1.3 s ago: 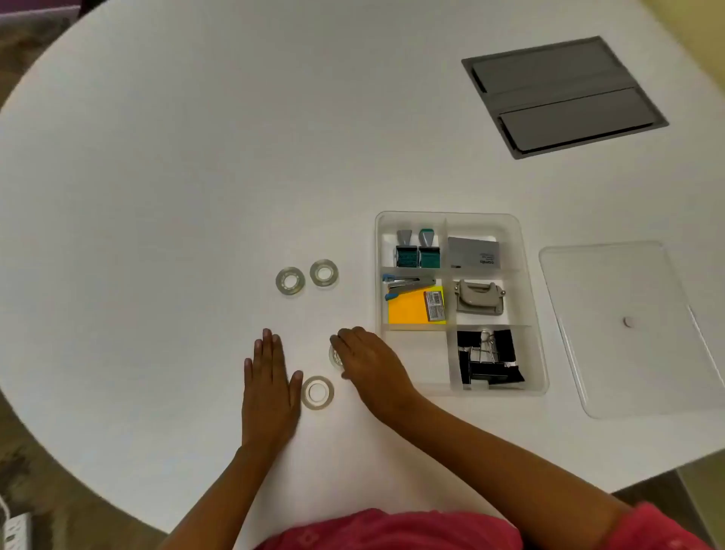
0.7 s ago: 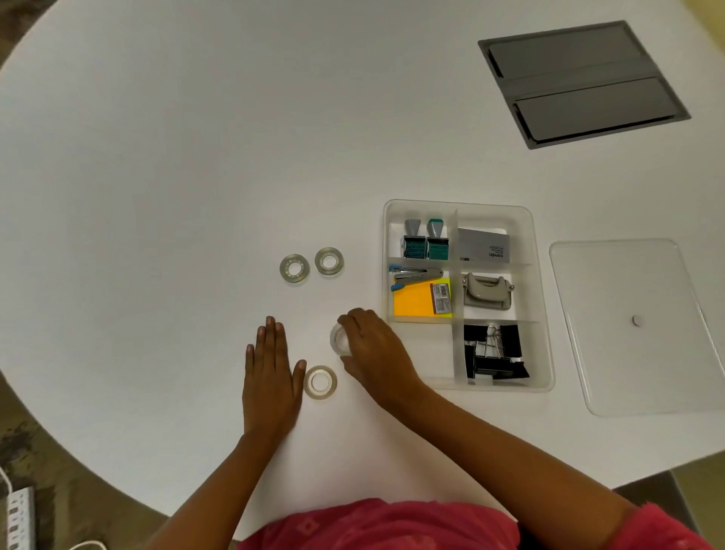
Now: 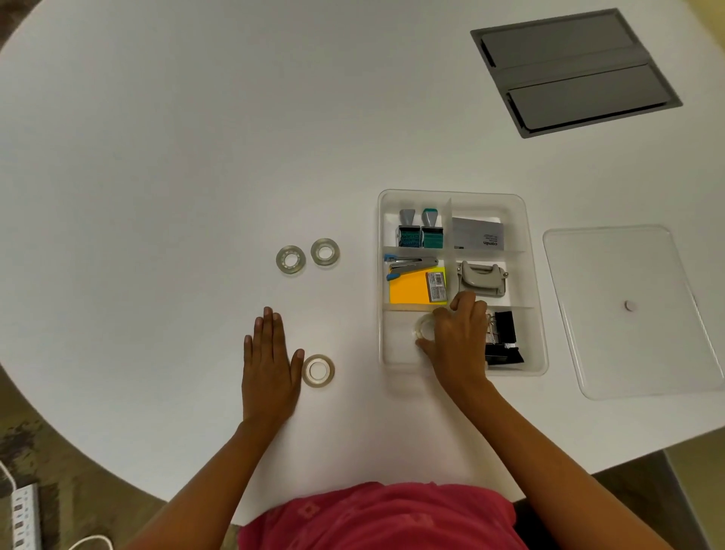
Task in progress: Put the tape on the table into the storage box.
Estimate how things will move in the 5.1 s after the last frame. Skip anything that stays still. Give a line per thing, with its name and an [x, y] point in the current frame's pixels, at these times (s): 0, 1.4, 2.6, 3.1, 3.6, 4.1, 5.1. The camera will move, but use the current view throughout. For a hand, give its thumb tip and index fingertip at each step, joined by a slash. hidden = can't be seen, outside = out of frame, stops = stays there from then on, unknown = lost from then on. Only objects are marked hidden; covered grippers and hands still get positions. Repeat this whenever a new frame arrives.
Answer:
yellowish tape roll: [318, 371] hidden [404, 338] stops
clear greenish tape roll: [325, 252] [325, 252] [325, 252] [322, 252] [332, 251] [428, 341] hidden
clear greenish tape roll: [291, 260] [291, 260] [291, 260] [291, 260] [291, 260] [291, 260] [344, 283]
left hand: [298, 350]/[273, 317] [283, 348]/[272, 316] stops
right hand: [420, 350]/[445, 331] [355, 397]/[340, 373] [394, 339]/[410, 317] [337, 270]/[321, 236] [335, 264]/[334, 234] [420, 359]/[427, 329] [301, 263]/[278, 241]

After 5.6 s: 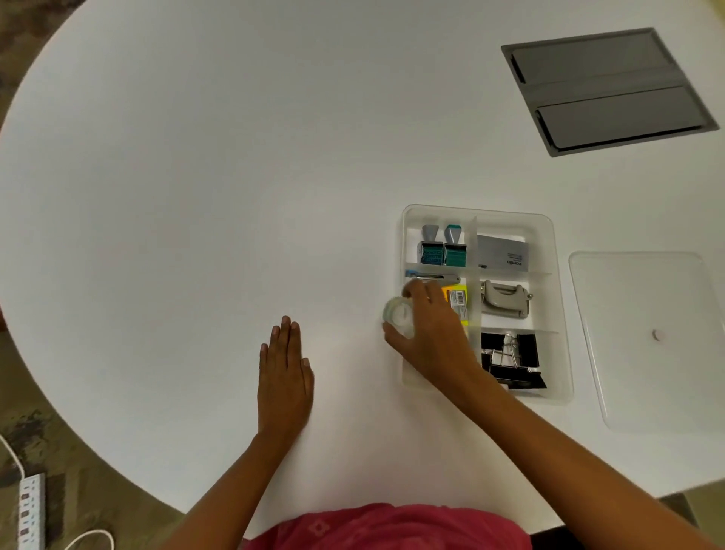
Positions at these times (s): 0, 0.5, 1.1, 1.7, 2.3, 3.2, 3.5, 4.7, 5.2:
clear greenish tape roll: [399, 314] [417, 363] [422, 371] [422, 369] [421, 368] [421, 368] [421, 368] hidden [425, 362]
left hand: [301, 361]/[291, 327] [300, 362]/[292, 327] [414, 360]/[420, 355] [432, 393]/[416, 385] [434, 390]/[415, 381] [404, 355]/[399, 358] [406, 356]/[398, 362] stops
right hand: [385, 327]/[404, 296] [418, 370]/[422, 348] [483, 373]/[482, 368] [475, 397]/[476, 385] [448, 373]/[472, 371] [469, 386]/[471, 366] [469, 381]/[471, 368] [431, 366]/[436, 353] [436, 383]/[437, 367]

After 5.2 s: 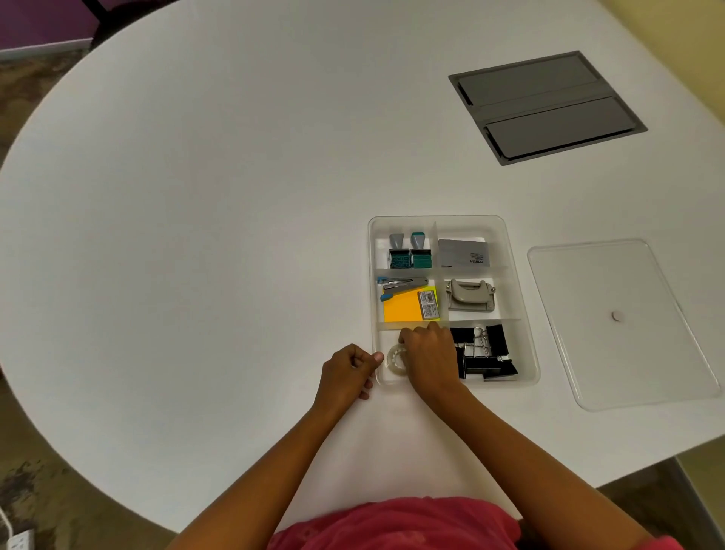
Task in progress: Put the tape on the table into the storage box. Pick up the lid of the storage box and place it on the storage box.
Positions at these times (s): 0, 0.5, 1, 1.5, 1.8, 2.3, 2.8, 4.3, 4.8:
clear plastic lid: [616, 318] [616, 318] [616, 318] [616, 318] [616, 318] [616, 318] [616, 318] [626, 324] [630, 330]
right hand: [413, 379]/[412, 363] [397, 360]/[388, 350] [401, 359]/[391, 341] [403, 364]/[399, 350] [431, 366]/[420, 346] [431, 353]/[422, 342] [399, 358]/[391, 341] [582, 393]/[580, 388] [589, 396]/[588, 389]

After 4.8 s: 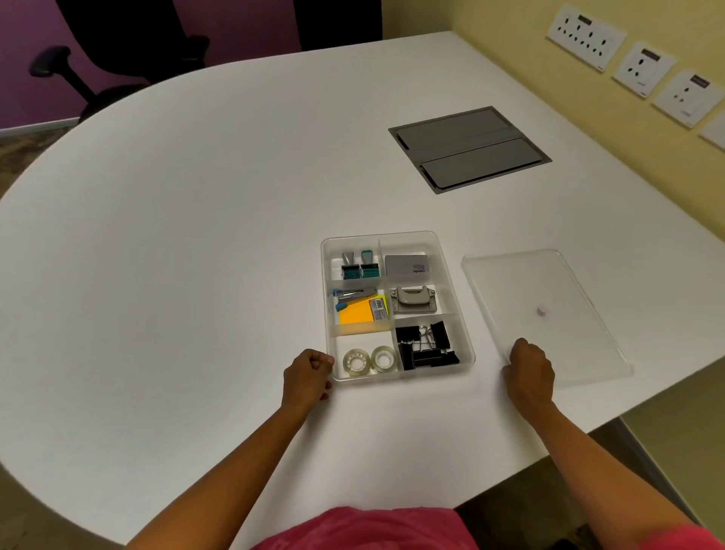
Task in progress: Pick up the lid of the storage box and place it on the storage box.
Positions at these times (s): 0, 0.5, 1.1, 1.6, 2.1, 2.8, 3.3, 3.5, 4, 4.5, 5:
clear plastic lid: [542, 311] [496, 267] [394, 263] [394, 293] [390, 296] [387, 298] [387, 298] [387, 298] [386, 303] stops
left hand: [327, 358]/[330, 361] [327, 357]/[329, 362] [297, 340]/[325, 352] [334, 361]/[327, 348] [333, 373]/[330, 362] [328, 366]/[331, 370] [331, 346]/[326, 354] [332, 310]/[326, 319] [328, 245]/[327, 259] [340, 227]/[334, 233] [341, 230]/[330, 232]
right hand: [520, 373]/[515, 364] [504, 348]/[497, 349] [464, 310]/[482, 327] [466, 324]/[472, 336] [467, 350]/[470, 354] [460, 359]/[461, 362] [453, 341]/[462, 344] [447, 303]/[457, 308] [433, 239]/[439, 243] stops

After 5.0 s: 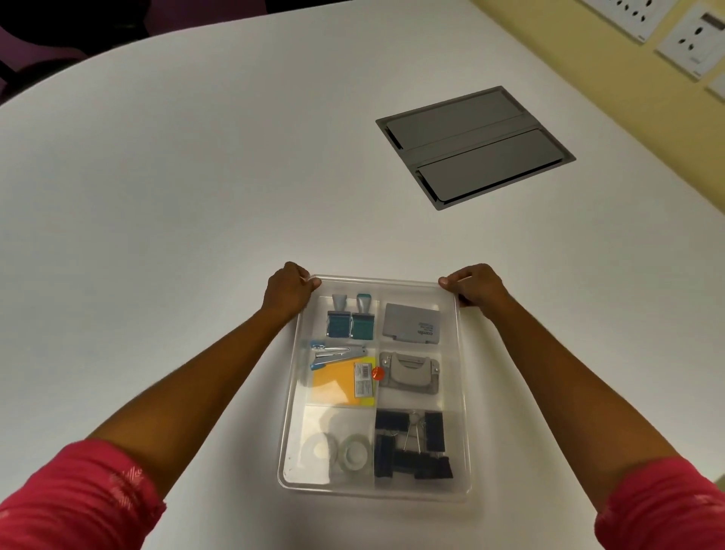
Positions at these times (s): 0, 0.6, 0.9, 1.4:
left hand: [318, 277]/[305, 276] [337, 377]/[313, 333] [334, 378]/[316, 337] [294, 413]/[284, 393]
right hand: [437, 280]/[446, 286] [431, 385]/[461, 350] [430, 382]/[454, 348] [456, 434]/[476, 416]

